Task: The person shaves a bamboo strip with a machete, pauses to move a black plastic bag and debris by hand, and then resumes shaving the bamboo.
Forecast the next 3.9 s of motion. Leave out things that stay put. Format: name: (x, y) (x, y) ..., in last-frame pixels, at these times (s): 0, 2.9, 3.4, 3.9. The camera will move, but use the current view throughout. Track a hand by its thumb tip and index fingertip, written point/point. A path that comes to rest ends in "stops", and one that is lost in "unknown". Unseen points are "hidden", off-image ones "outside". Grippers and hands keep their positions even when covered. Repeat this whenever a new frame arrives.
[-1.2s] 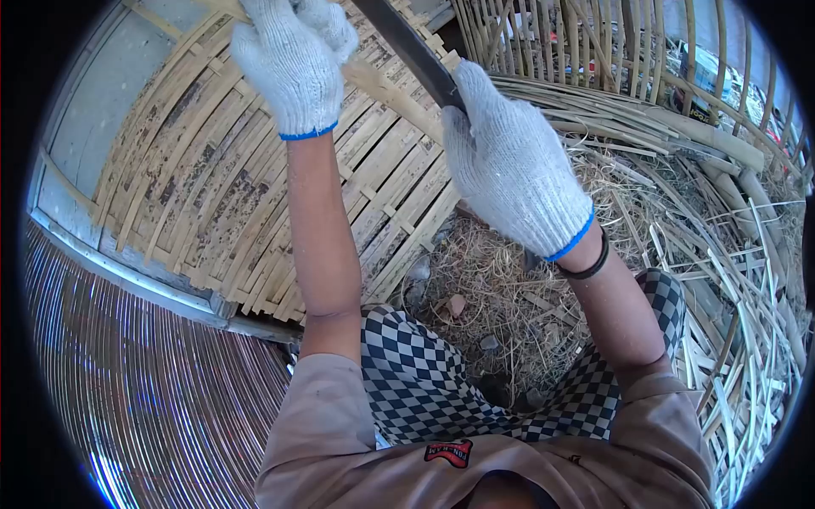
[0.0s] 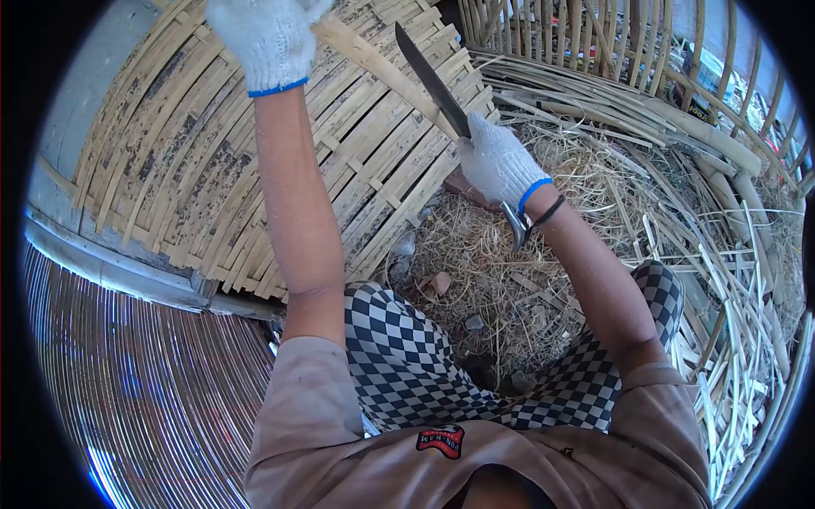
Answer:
machete with dark blade: (452, 115) hidden hidden (509, 206)
long bamboo strip: (346, 43) hidden hidden (334, 103)

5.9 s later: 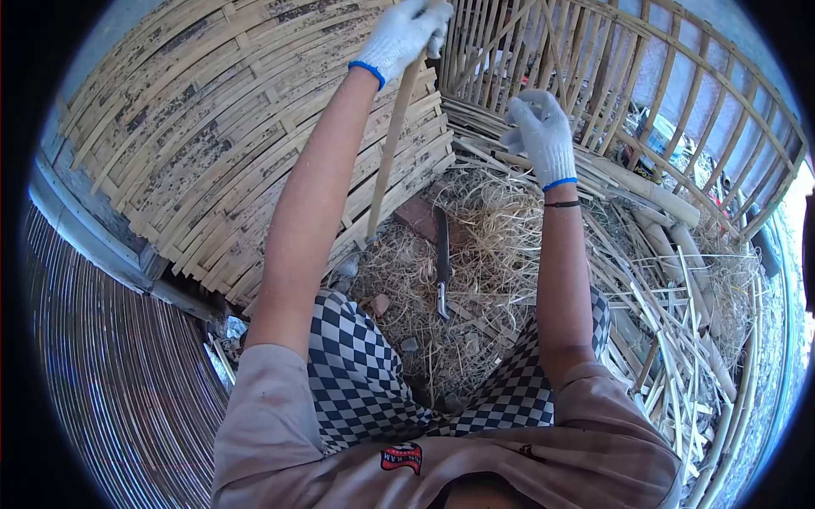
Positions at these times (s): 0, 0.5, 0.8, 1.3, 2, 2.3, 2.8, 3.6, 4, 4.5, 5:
machete with dark blade: (442, 258) (438, 254) (438, 257) (441, 259) (451, 258) (450, 257) (422, 198) (427, 171) (445, 182) stops
long bamboo strip: (407, 83) (384, 85) (380, 87) (364, 90) (366, 107) (358, 111) (368, 105) (381, 94) (373, 103) (362, 105) (358, 111)
left hand: (444, 4)/(447, 17) (375, 29)/(383, 40) (380, 60)/(388, 69) (339, 35)/(357, 44) (308, 26)/(330, 32) (300, 34)/(325, 43) (322, 35)/(343, 48) (333, 6)/(356, 28) (301, 18)/(337, 46) (288, 21)/(319, 55) (282, 26)/(314, 60)
right hand: (515, 103)/(518, 100) (431, 283)/(446, 272) (429, 298)/(445, 289) (436, 293)/(449, 287) (455, 288)/(451, 286) (458, 293)/(455, 288) (437, 235)/(447, 232) (425, 211)/(434, 204) (425, 223)/(434, 218) stops

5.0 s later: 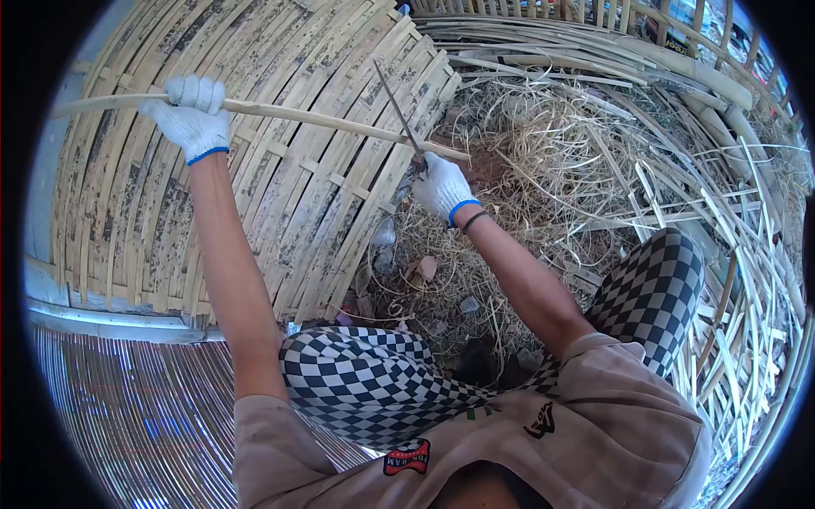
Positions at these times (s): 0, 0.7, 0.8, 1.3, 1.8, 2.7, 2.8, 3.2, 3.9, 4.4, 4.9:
machete with dark blade: (410, 135) (421, 149) (448, 148) (456, 159) (452, 166) (487, 198) (485, 201) (476, 196) (436, 145) (428, 135) (423, 136)
long bamboo strip: (261, 109) (266, 105) (265, 110) (265, 106) (266, 100) (275, 103) (277, 97) (275, 92) (267, 78) (277, 81) (272, 90)
left hand: (129, 110)/(177, 106) (135, 103)/(183, 100) (137, 108)/(182, 104) (138, 100)/(185, 98) (136, 96)/(184, 93) (140, 101)/(188, 91) (143, 92)/(191, 80) (151, 86)/(193, 68) (165, 55)/(197, 65) (173, 46)/(206, 69) (161, 65)/(197, 82)
right hand: (419, 179)/(423, 171) (428, 182)/(433, 171) (447, 190)/(453, 180) (448, 194)/(456, 189) (447, 194)/(453, 189) (484, 229)/(488, 226) (483, 228)/(487, 226) (466, 213)/(482, 218) (439, 169)/(443, 165) (436, 165)/(443, 160) (431, 162)/(436, 158)

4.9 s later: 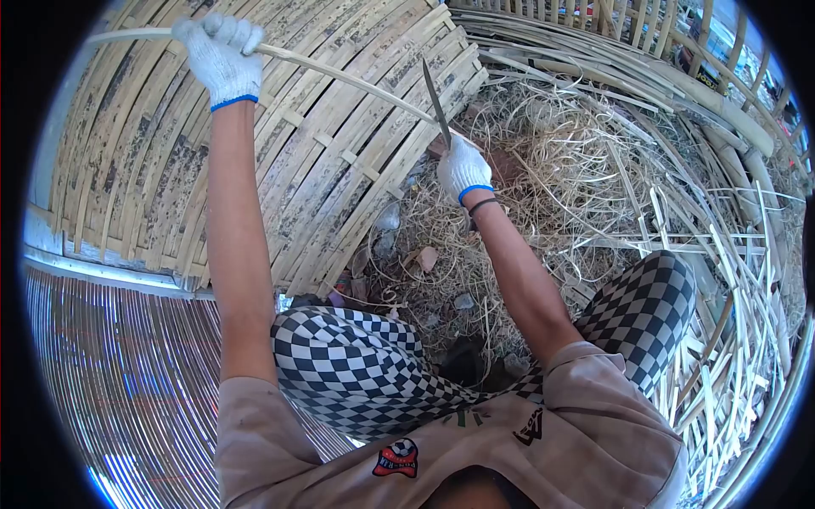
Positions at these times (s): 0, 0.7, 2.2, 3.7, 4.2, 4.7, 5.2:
machete with dark blade: (442, 123) (403, 108) (452, 126) (389, 99) (388, 101) (403, 104) (455, 133)
long bamboo strip: (290, 56) (291, 56) (305, 41) (313, 59) (313, 63) (315, 60) (324, 54)
left hand: (175, 19)/(211, 40) (158, 35)/(209, 44) outside/(227, 21) (203, 7)/(243, 38) (207, 6)/(242, 42) (212, 4)/(246, 40) outside/(263, 27)
right hand: (446, 151)/(452, 148) (419, 147)/(425, 142) (455, 162)/(462, 158) (408, 145)/(416, 141) (403, 146)/(411, 143) (415, 149)/(424, 146) (448, 164)/(459, 166)

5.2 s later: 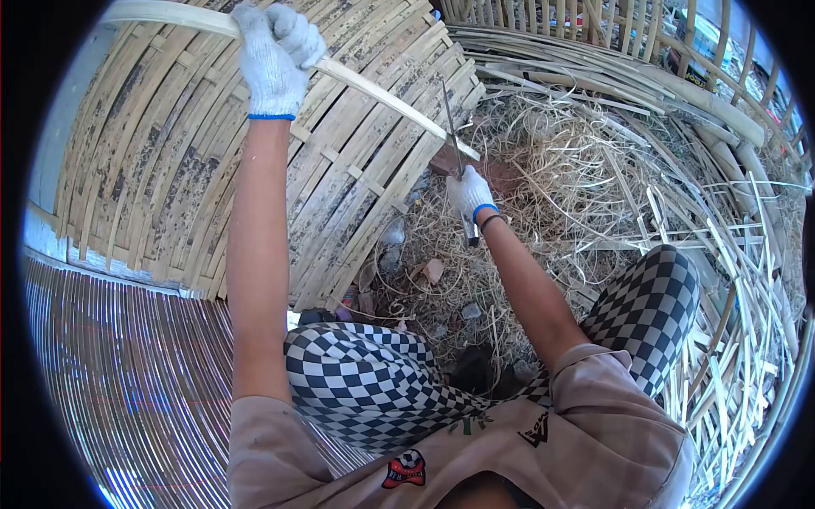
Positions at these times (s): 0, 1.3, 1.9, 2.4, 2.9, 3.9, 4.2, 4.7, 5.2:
machete with dark blade: (456, 146) (376, 125) (435, 146) (444, 153) (383, 117) (453, 152) (400, 121) (428, 134) (488, 190)
long bamboo strip: (334, 69) (262, 68) (263, 76) (266, 67) (269, 63) (270, 68) (273, 61) stops
left hand: (244, 3)/(274, 41) (158, 33)/(186, 42) (162, 40)/(186, 53) (174, 25)/(190, 48) (174, 18)/(190, 44) (153, 33)/(191, 50) (169, 17)/(191, 45) (162, 21)/(192, 41) (175, 14)/(192, 47)
right hand: (450, 176)/(461, 178) (386, 186)/(410, 178) (436, 193)/(452, 195) (444, 205)/(456, 204) (405, 181)/(416, 164) (457, 201)/(462, 200) (423, 184)/(430, 179) (440, 184)/(447, 178) (491, 223)/(497, 227)

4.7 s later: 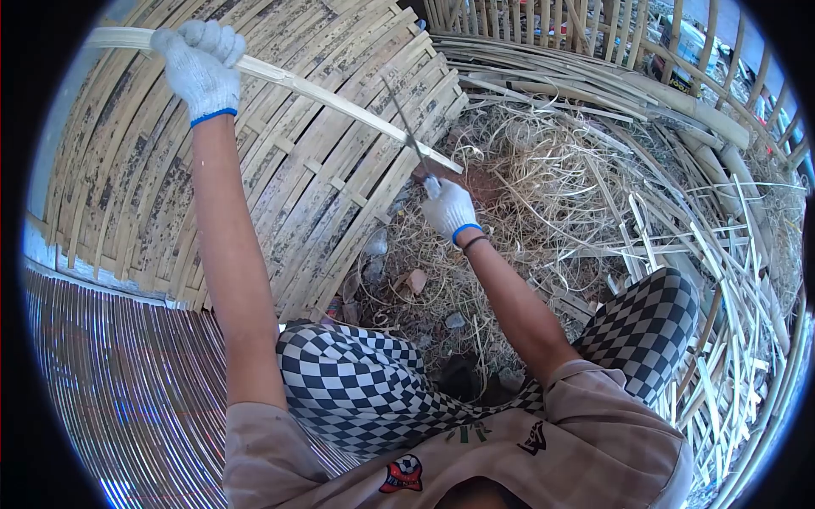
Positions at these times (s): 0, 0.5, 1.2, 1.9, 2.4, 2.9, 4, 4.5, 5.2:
machete with dark blade: (414, 146) (472, 201) (465, 195) (385, 136) (423, 156) (434, 164) (438, 163) (410, 153) (439, 174)
long bamboo strip: (271, 74) (275, 73) (273, 77) (277, 70) (279, 76) (283, 81) (301, 78) stops
left hand: (163, 24)/(191, 47) (176, 18)/(191, 53) (171, 24)/(190, 54) (150, 35)/(203, 44) (158, 34)/(207, 52) (157, 37)/(208, 60) (146, 33)/(209, 50) (149, 32)/(208, 54) (161, 37)/(210, 62)
right hand: (426, 196)/(433, 190) (475, 233)/(481, 237) (461, 234)/(468, 233) (403, 195)/(403, 187) (430, 211)/(435, 210) (443, 215)/(449, 218) (442, 206)/(446, 206) (431, 197)/(430, 188) (437, 217)/(444, 216)

